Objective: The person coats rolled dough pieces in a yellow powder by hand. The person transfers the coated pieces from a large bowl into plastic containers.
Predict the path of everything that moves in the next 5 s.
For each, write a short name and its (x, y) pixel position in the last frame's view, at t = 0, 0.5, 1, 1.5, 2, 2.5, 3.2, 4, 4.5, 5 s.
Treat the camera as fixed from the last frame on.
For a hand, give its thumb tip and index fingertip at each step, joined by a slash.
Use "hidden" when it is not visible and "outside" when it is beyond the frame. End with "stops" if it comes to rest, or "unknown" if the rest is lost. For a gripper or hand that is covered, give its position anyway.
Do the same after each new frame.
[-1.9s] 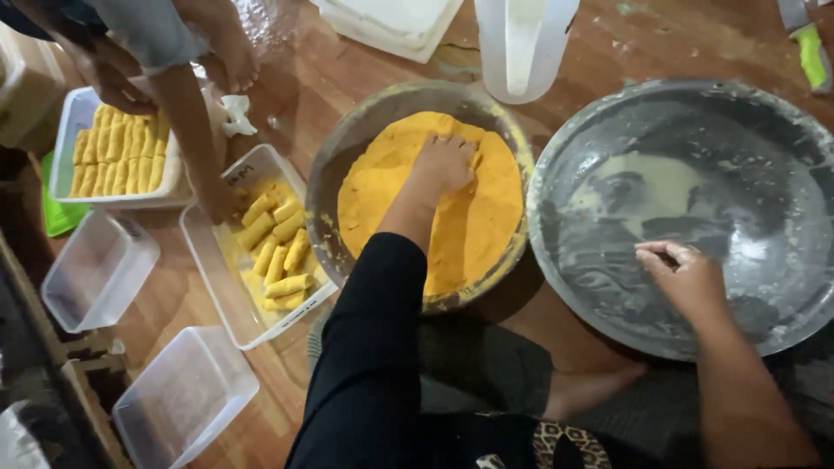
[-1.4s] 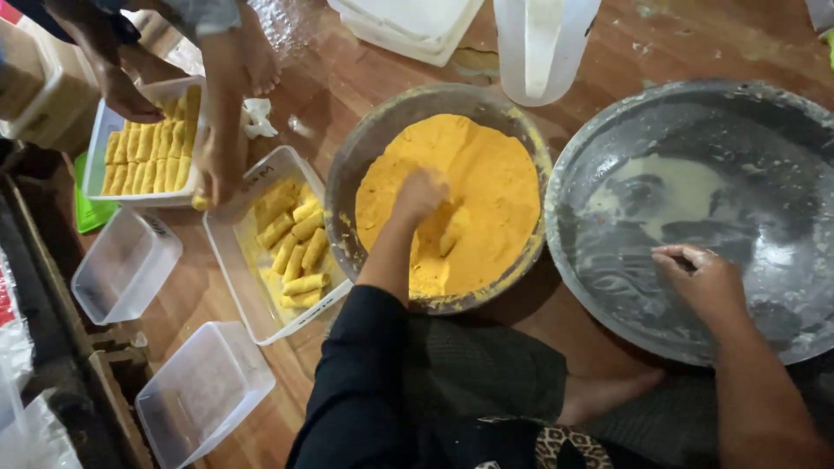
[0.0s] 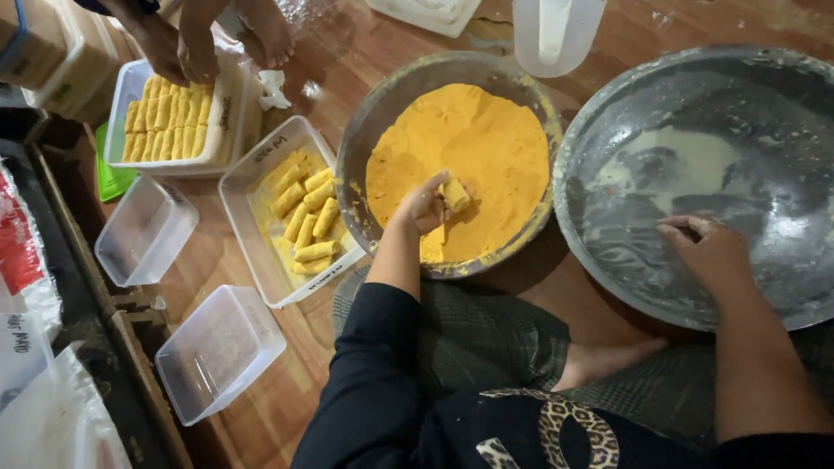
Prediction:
yellow crumb-coated dough roll: (455, 195) (444, 182) (311, 211) (315, 202) (319, 192) stops
left hand: (449, 172)/(461, 183) (447, 178)/(438, 172) (288, 215)/(294, 211) (317, 204)/(309, 188) (359, 177)/(356, 160) (363, 176)/(381, 174) (366, 173)/(397, 197) (382, 188)/(390, 175) (376, 191)/(368, 176) (400, 215)/(397, 213)

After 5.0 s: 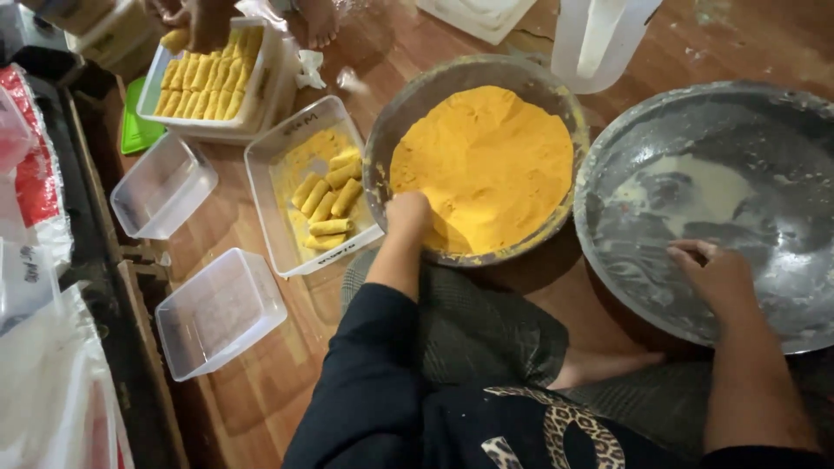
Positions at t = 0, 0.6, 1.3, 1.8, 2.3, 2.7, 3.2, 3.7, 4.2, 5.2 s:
left hand: (421, 208)/(418, 206) (382, 184)/(378, 179) (397, 234)/(379, 206) (384, 200)/(353, 181) (394, 202)/(377, 173) (396, 203)/(386, 183) (417, 246)/(409, 236) (422, 247)/(417, 236) (434, 249)/(423, 240) (449, 253)/(450, 250)
right hand: (672, 251)/(671, 251) (676, 255)/(676, 256) (668, 253)/(668, 254) (664, 251)/(664, 249) (665, 249)/(663, 248) (663, 249)/(663, 250) (661, 250)/(662, 250) (655, 249)/(658, 250) (656, 254)/(660, 252) (654, 256)/(661, 256)

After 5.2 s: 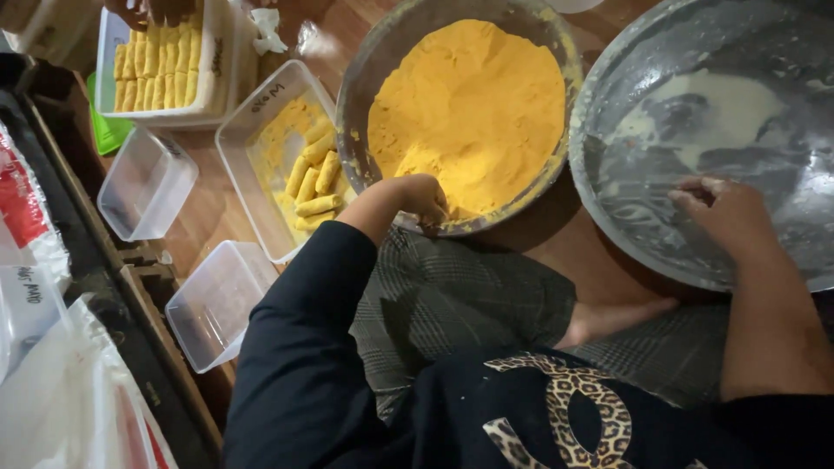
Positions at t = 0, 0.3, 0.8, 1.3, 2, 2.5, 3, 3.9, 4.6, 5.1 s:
left hand: (442, 221)/(443, 217) (447, 224)/(448, 224) (436, 223)/(443, 219) (459, 218)/(458, 218) (457, 215)/(481, 215) (490, 214)/(480, 222) (505, 226)/(499, 222) (465, 227)/(460, 225) (419, 198)/(411, 178) (403, 193)/(388, 193)
right hand: (672, 195)/(681, 193) (673, 196)/(681, 191) (676, 195)/(678, 190) (676, 196)/(678, 191) (678, 195)/(680, 190) (682, 198)/(686, 189) stops

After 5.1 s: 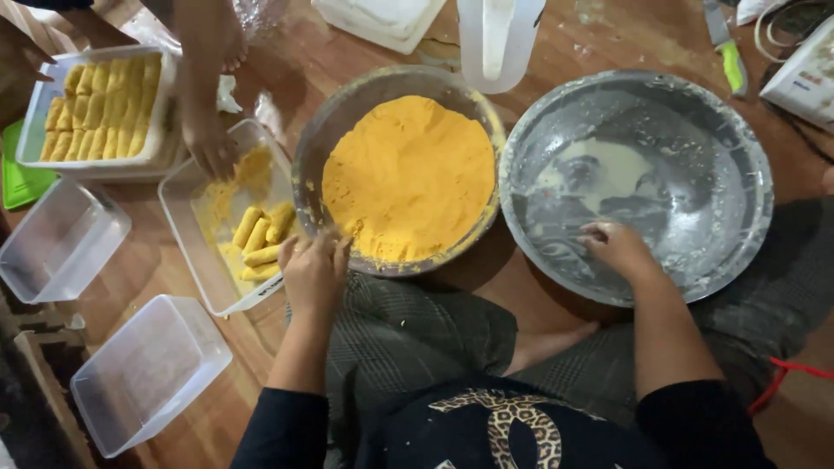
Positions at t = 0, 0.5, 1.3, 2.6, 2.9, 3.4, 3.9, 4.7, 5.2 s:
left hand: (351, 238)/(337, 238) (347, 233)/(350, 241) (433, 223)/(427, 216) (410, 212)/(409, 205) (413, 210)/(406, 202) (408, 201)/(403, 191) (414, 199)/(416, 208) (416, 198)/(422, 195) (408, 191)/(401, 208)
right hand: (583, 242)/(583, 232) (585, 239)/(584, 231) (592, 250)/(588, 241) (584, 256)/(588, 247) stops

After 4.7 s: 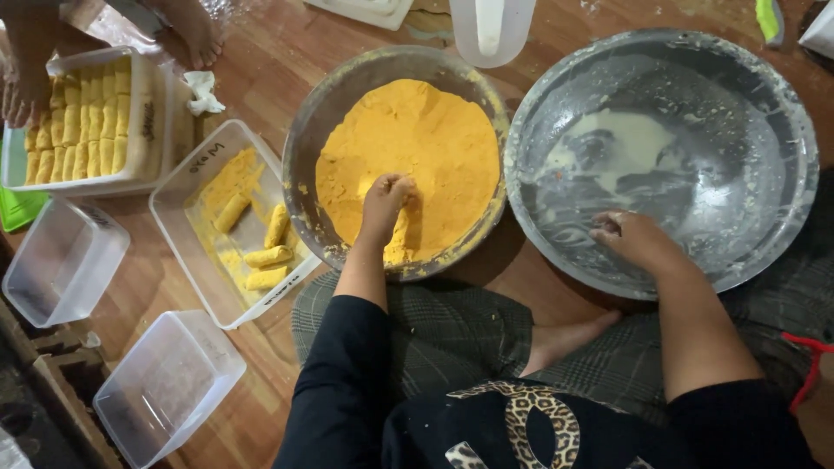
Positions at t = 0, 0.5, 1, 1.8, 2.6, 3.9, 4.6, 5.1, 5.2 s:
left hand: (404, 185)/(411, 180) (395, 177)/(390, 196) (404, 183)/(396, 195) (402, 173)/(390, 195) (364, 146)/(341, 134) (234, 146)/(210, 146) (217, 149)/(201, 153) (217, 159)/(203, 163) (218, 158)/(205, 163)
right hand: (592, 233)/(595, 221) (595, 235)/(598, 221) (600, 237)/(600, 224) (604, 234)/(612, 223) (604, 227)/(619, 203) (602, 211)/(618, 193) (618, 217)/(631, 202) stops

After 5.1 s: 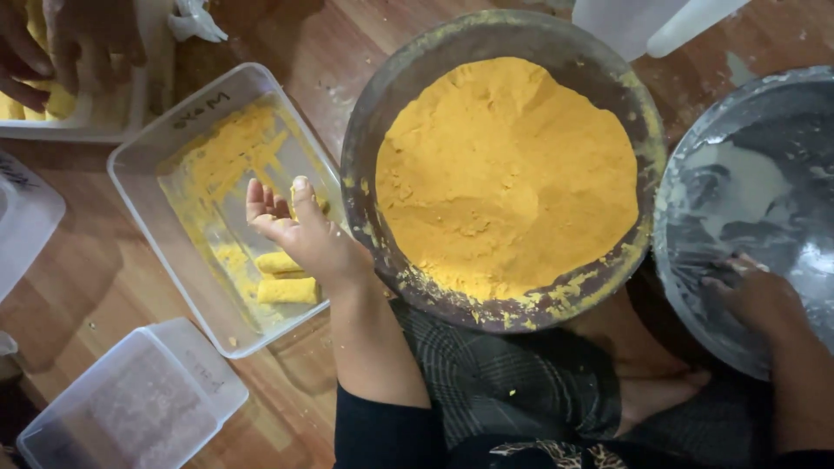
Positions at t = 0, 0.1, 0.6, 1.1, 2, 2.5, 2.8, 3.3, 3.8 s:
left hand: (294, 187)/(262, 184) (296, 186)/(264, 184) (388, 171)/(363, 145) (446, 197)/(412, 165) (440, 189)/(405, 161) (438, 191)/(407, 169) (441, 193)/(411, 173) stops
right hand: (706, 283)/(716, 265) (707, 285)/(720, 266) (736, 254)/(751, 233) (480, 173)/(473, 139) (475, 158)/(484, 109) (473, 161)/(479, 115) (474, 166)/(479, 117) (475, 169)/(477, 126) (475, 172)/(474, 137)

